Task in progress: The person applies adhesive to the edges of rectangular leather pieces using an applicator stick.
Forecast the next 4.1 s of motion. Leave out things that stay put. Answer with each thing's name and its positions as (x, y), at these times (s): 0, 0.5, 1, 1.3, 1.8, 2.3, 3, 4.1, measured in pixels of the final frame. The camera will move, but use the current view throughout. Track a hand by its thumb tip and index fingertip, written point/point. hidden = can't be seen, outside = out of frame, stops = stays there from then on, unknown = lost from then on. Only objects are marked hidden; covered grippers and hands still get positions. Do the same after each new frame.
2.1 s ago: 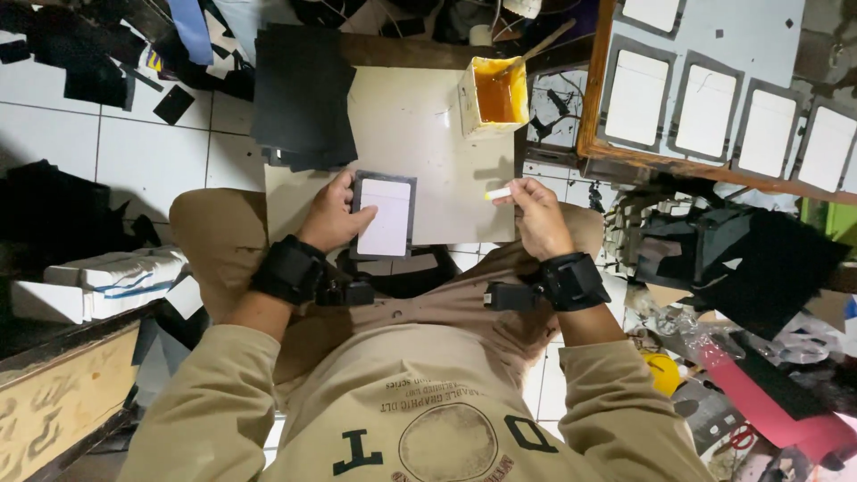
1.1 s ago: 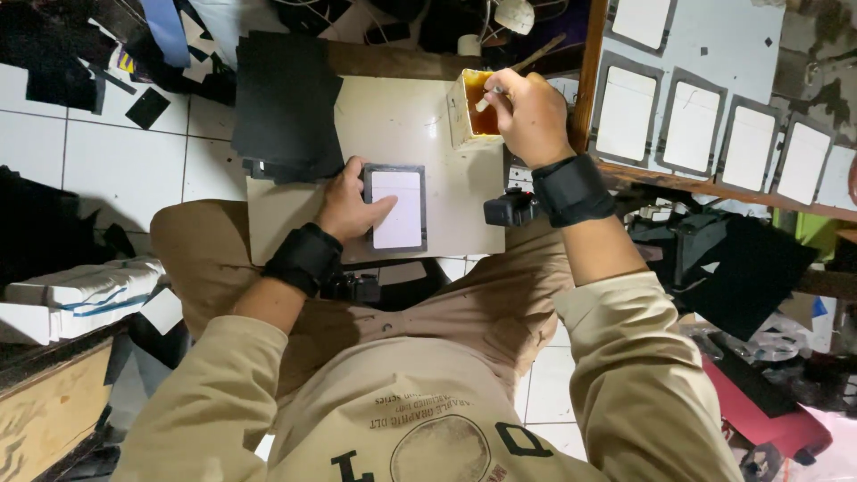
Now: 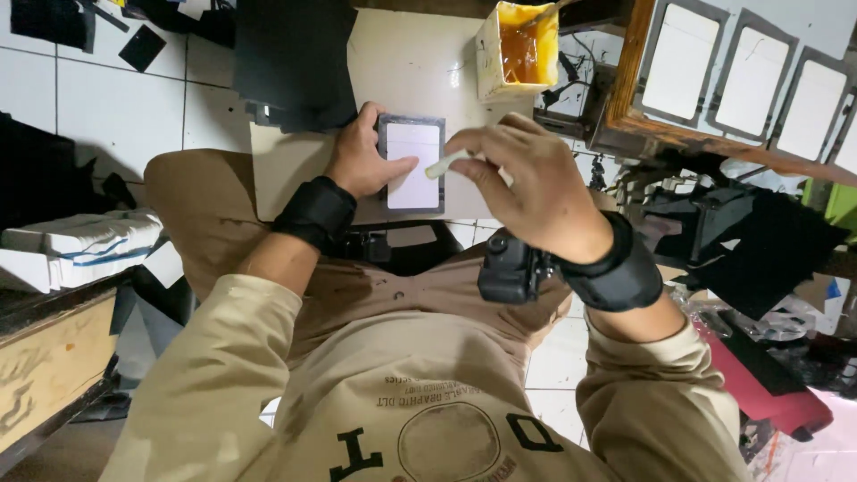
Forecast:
white applicator stick: (443, 165) (480, 158) (493, 144) (487, 137) (468, 129) (463, 162) (449, 127) (453, 141)
black leather piece with white card: (412, 165) (404, 137) (414, 158) stops
left hand: (415, 157)/(387, 113) (399, 143)/(387, 114) (393, 153)/(380, 132) (401, 160)/(372, 126) stops
right hand: (455, 172)/(452, 158) (493, 149)/(495, 138) (505, 137)/(506, 131) (495, 131)/(498, 124) (475, 122)/(475, 115) (470, 156)/(470, 150) (455, 121)/(453, 114) (458, 140)/(453, 135)

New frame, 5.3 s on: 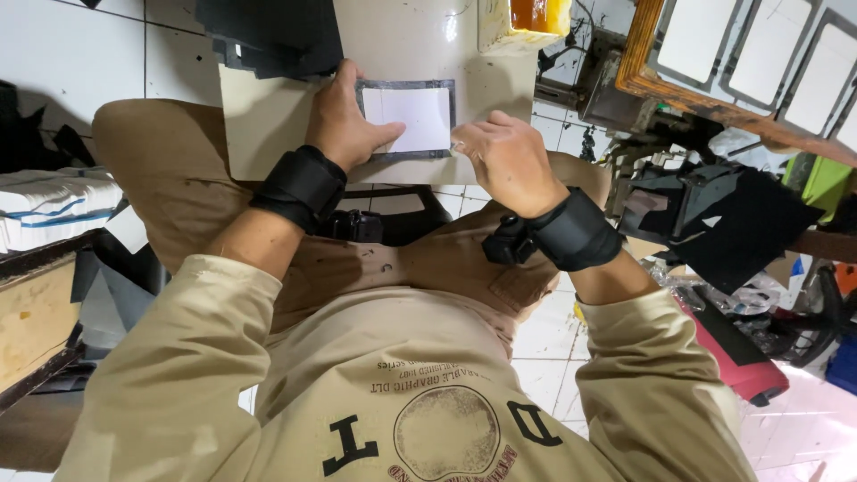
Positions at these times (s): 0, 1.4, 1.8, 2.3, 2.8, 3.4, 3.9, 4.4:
white applicator stick: (457, 145) (456, 104) (458, 141) (455, 130) (479, 125) (547, 1) (558, 4) (409, 133)
left hand: (401, 125)/(361, 78) (402, 133)/(364, 91) (402, 131)/(363, 87) (401, 127)/(364, 82) (397, 116)/(369, 83) (395, 116)/(379, 87) (398, 118)/(375, 75) (407, 109)/(367, 91)
right hand: (464, 145)/(455, 136) (465, 104)/(455, 97) (462, 138)/(456, 130) (461, 134)/(456, 127) (499, 135)/(484, 128) outside outside (428, 129)/(417, 116)

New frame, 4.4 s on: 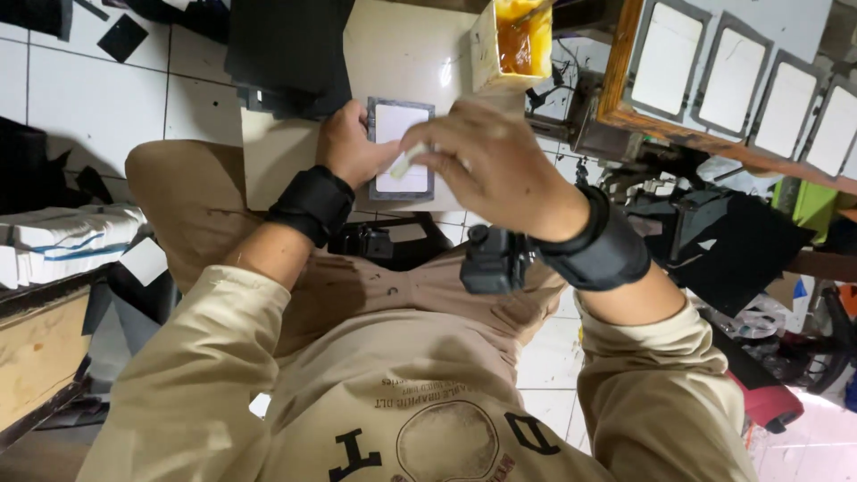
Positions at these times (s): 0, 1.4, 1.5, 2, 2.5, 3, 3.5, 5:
white applicator stick: (407, 161) (436, 171) (434, 185) (435, 113) (431, 191) (432, 183) (429, 110) (428, 120)
right hand: (424, 156)/(415, 146) (442, 168)/(436, 161) (438, 181)/(434, 175) (441, 102)/(441, 95) (435, 190)/(431, 181) (445, 183)/(432, 178) (432, 108)/(429, 100) (430, 118)/(429, 110)

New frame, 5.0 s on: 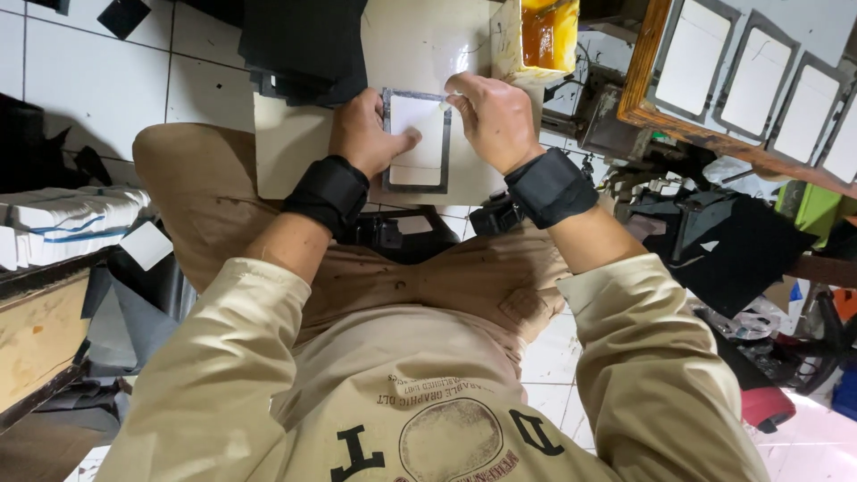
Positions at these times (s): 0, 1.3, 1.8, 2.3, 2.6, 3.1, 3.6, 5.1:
white applicator stick: (447, 100) (440, 172) (443, 174) (583, 142) (797, 191) (775, 279) (725, 266) (719, 222)
black leather piece with white card: (415, 141) (412, 134) (409, 131) (440, 114) (755, 53) outside outside outside
left hand: (417, 137)/(385, 118) (413, 130)/(375, 112) (412, 127)/(374, 105) (435, 118)/(418, 73) (735, 62)/outside outside outside outside
right hand: (449, 99)/(449, 90) (451, 176)/(444, 170) (451, 181)/(445, 175) (598, 151)/(599, 137) (801, 212)/(813, 203) (784, 293)/(789, 290) (734, 280)/(738, 278) (739, 235)/(745, 224)

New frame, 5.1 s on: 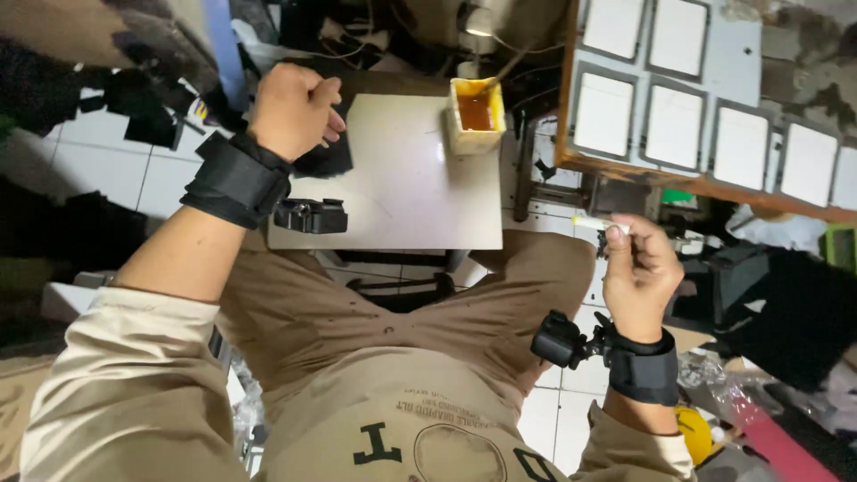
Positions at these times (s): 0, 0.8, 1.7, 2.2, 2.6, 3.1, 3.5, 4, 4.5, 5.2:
white applicator stick: (596, 224) (465, 120) (479, 132) (470, 117) (424, 180) (412, 180) (415, 197) (416, 187) (418, 227) (406, 185)
black leather piece with white card: hidden (296, 119) (332, 148) (398, 216) (390, 216) (391, 218) (392, 220) (394, 223) (394, 218) (394, 226)
left hand: (343, 86)/(337, 112) (322, 152)/(265, 101) (308, 145)/(312, 138) (384, 201)/(373, 187) (379, 207)/(362, 190) (390, 211)/(367, 186) (392, 212)/(367, 185) (392, 216)/(367, 193) (390, 212)/(363, 193) (392, 221)/(366, 205)
right hand: (614, 229)/(618, 221) (470, 113)/(469, 109) (484, 115)/(483, 114) (482, 112)/(477, 104) (429, 172)/(424, 165) (417, 175)/(413, 170) (419, 193)/(415, 189) (421, 184)/(420, 179) (424, 226)/(420, 222) (411, 184)/(405, 179)

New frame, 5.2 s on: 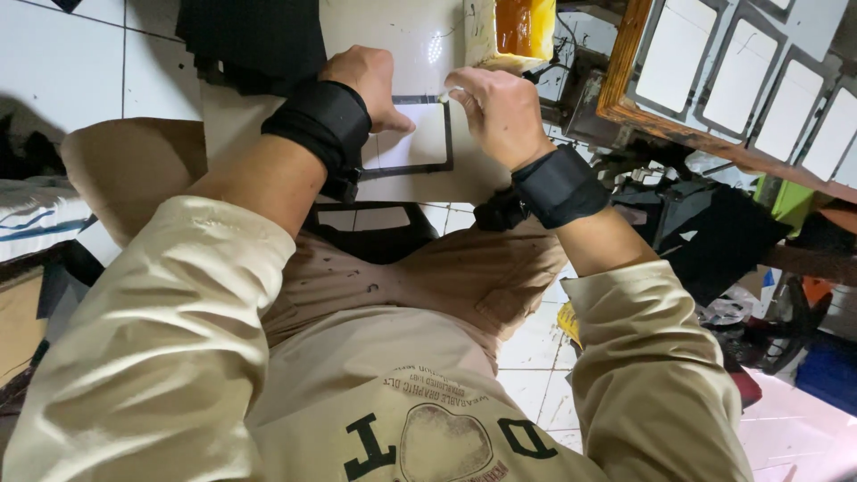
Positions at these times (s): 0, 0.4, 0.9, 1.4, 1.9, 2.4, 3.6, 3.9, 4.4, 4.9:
white applicator stick: (449, 95) (448, 110) (452, 151) (455, 146) (457, 145) (460, 142) (547, 20) (553, 30) (575, 52) (555, 49)
black leather piece with white card: (406, 135) (406, 135) (406, 134) (404, 126) (404, 123) (409, 126) (402, 113) (400, 126) (402, 134) (406, 133)
left hand: (405, 129)/(373, 99) (405, 129)/(373, 106) (405, 127)/(374, 94) (406, 118)/(379, 78) (407, 116)/(379, 74) (404, 114)/(392, 78) (392, 117)/(378, 78) (395, 114)/(371, 78) (402, 117)/(375, 96) (406, 125)/(376, 97)
right hand: (455, 95)/(450, 85) (452, 103)/(448, 93) (458, 149)/(455, 139) (461, 145)/(455, 134) (463, 145)/(456, 133) (465, 147)/(464, 138) (557, 13)/(553, 5) (569, 12)/(569, 5) (599, 36)/(595, 22) (571, 41)/(568, 37)

